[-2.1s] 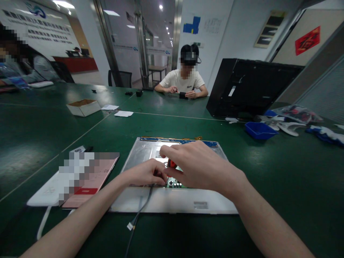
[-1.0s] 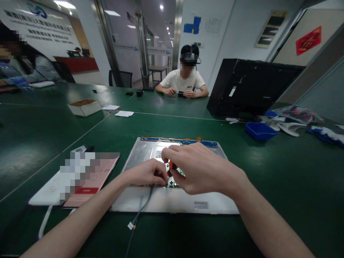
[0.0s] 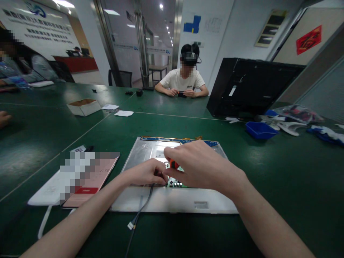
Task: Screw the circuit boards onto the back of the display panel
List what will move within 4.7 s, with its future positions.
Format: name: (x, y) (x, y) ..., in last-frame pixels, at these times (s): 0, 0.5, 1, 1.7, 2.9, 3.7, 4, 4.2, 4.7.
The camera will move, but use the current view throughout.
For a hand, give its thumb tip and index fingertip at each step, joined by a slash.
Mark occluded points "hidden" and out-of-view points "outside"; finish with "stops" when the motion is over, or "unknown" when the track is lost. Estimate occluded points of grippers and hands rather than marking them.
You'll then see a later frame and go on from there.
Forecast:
right hand: (169, 168)/(174, 165) (168, 167)/(172, 166) (170, 169)/(171, 167) (170, 166)/(170, 161) (170, 169)/(168, 163) (168, 168)/(169, 162) (174, 175)/(171, 170) (170, 169)/(171, 167) (173, 171)/(171, 167)

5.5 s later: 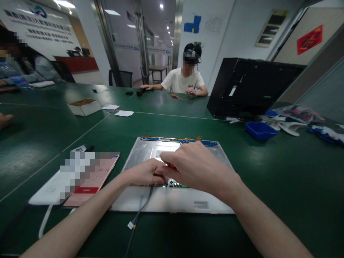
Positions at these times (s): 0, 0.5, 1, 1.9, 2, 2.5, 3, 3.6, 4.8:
right hand: (163, 167)/(172, 168) (169, 171)/(167, 166) (164, 169)/(170, 168) (165, 174)/(169, 171) (164, 171)/(172, 171) (169, 175)/(168, 171) (166, 168)/(170, 167) (169, 168)/(170, 167) (168, 169)/(168, 166)

